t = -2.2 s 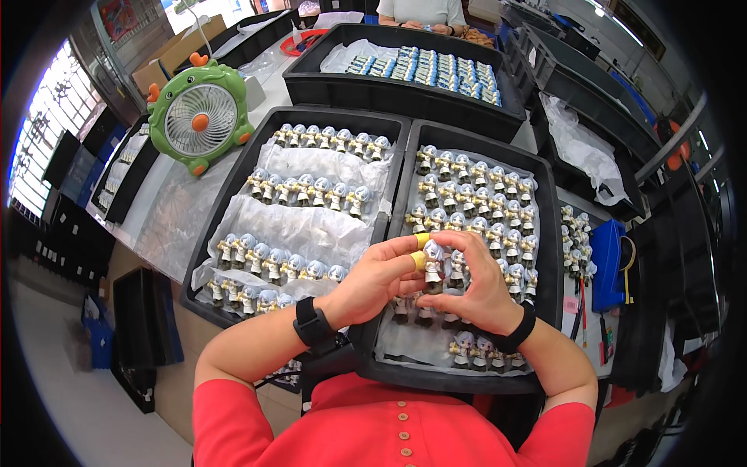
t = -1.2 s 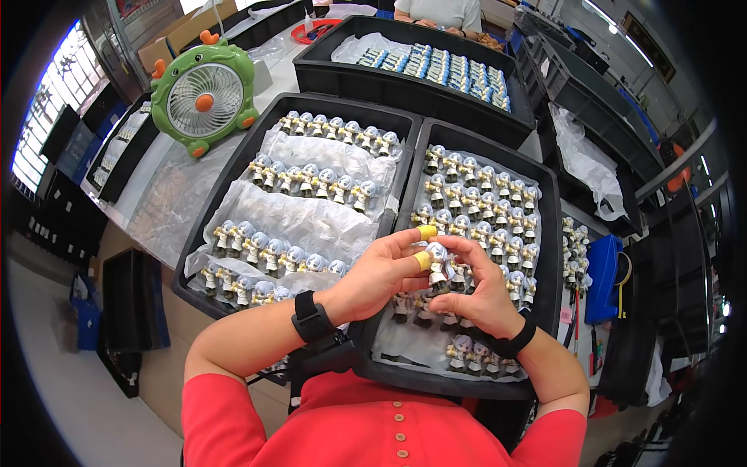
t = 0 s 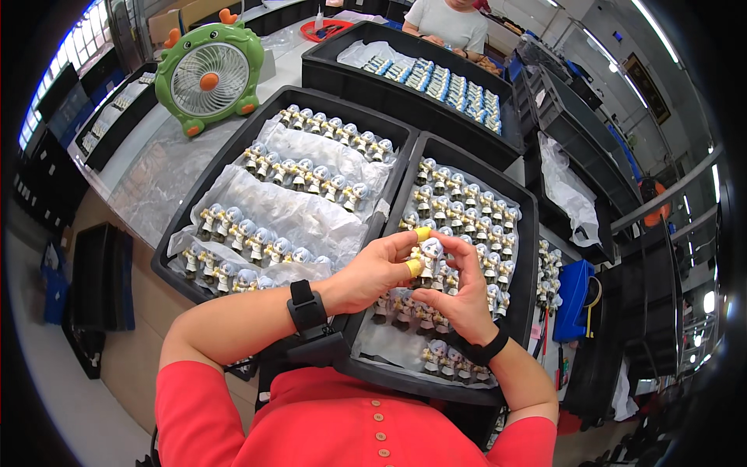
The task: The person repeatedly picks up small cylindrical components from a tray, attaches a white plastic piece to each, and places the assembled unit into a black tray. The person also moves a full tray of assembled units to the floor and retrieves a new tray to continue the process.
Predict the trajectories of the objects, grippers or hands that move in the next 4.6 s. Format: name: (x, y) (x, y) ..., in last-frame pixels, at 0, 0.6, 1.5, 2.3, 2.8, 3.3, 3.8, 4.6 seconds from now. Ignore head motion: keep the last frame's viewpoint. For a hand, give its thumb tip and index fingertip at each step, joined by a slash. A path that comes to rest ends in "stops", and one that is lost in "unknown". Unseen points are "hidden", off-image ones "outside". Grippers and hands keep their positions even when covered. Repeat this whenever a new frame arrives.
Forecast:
left hand: (423, 265)/(435, 234) (422, 268)/(430, 234) (415, 247)/(427, 234) (419, 273)/(441, 238) (420, 267)/(441, 242) (421, 265)/(437, 236) (418, 261)/(435, 231) (421, 252)/(429, 221)
right hand: (414, 297)/(441, 241) (416, 295)/(438, 238) (409, 304)/(458, 226) (405, 307)/(446, 230) (404, 309)/(432, 246) (404, 309)/(432, 246) (407, 305)/(434, 241) (422, 291)/(447, 265)

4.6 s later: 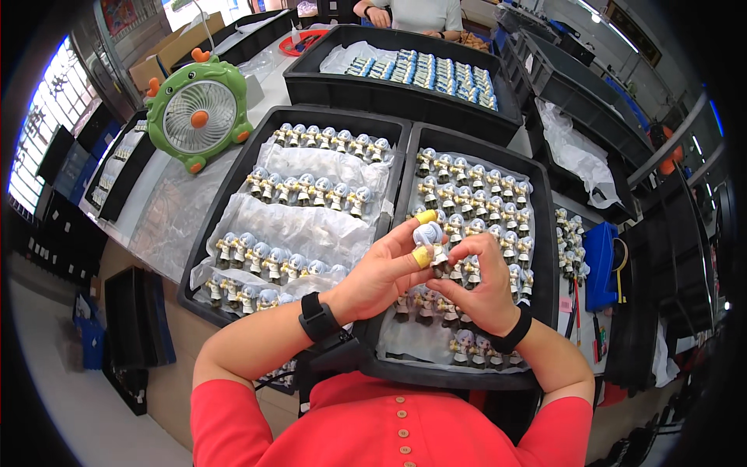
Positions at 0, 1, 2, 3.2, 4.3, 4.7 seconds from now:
small blue-haired figurine in white and gold: (433, 246) hidden (300, 314) (300, 314) hidden hidden
small blue-haired figurine in white and gold: (461, 346) (461, 346) (461, 346) (461, 346) (470, 308) (442, 261)
left hand: (426, 245)/(432, 213) (295, 314)/(300, 292) (249, 288)/(256, 278) (280, 306)/(291, 288) (454, 280)/(458, 258) (443, 278)/(452, 237)
right hand: (436, 284)/(456, 254) (444, 282)/(444, 251) (447, 275)/(444, 258) (450, 274)/(447, 260) (470, 314)/(464, 299) (449, 273)/(451, 241)

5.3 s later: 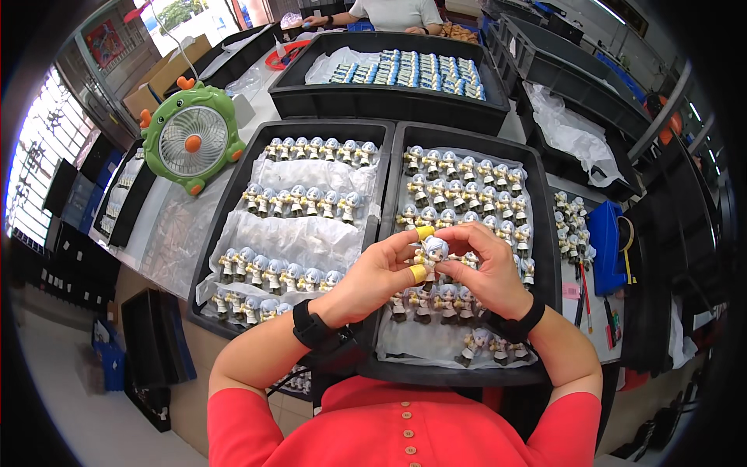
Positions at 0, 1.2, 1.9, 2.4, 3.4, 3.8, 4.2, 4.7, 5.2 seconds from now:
small blue-haired figurine in white and gold: (431, 257) (434, 256) (420, 250) (422, 250) (421, 249) (422, 248) (329, 263) (334, 333) (332, 331)
left hand: (427, 270)/(433, 232) (424, 256)/(427, 236) (405, 239)/(429, 220) (401, 231)/(430, 223) (403, 230)/(432, 222) (402, 226)/(432, 219) (339, 270)/(341, 227) (335, 323)/(333, 300) (335, 319)/(334, 296)
right hand: (441, 267)/(440, 235) (439, 267)/(449, 232) (434, 283)/(452, 220) (432, 284)/(444, 225) (432, 286)/(441, 221) (434, 283)/(445, 218) (448, 271)/(459, 208) (452, 265)/(450, 232) (397, 335)/(387, 322)

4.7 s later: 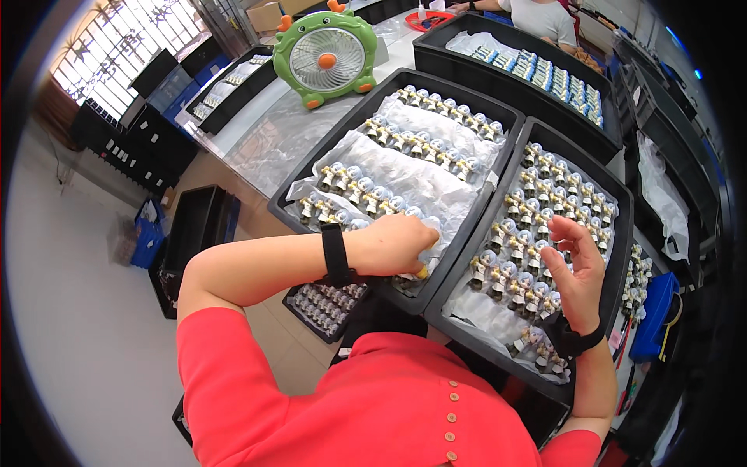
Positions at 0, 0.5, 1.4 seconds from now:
left hand: (416, 266)/(422, 245) (416, 263)/(423, 242) (371, 249)/(396, 238)
right hand: (546, 251)/(555, 222) (473, 296)/(472, 280) (430, 268)/(429, 257)

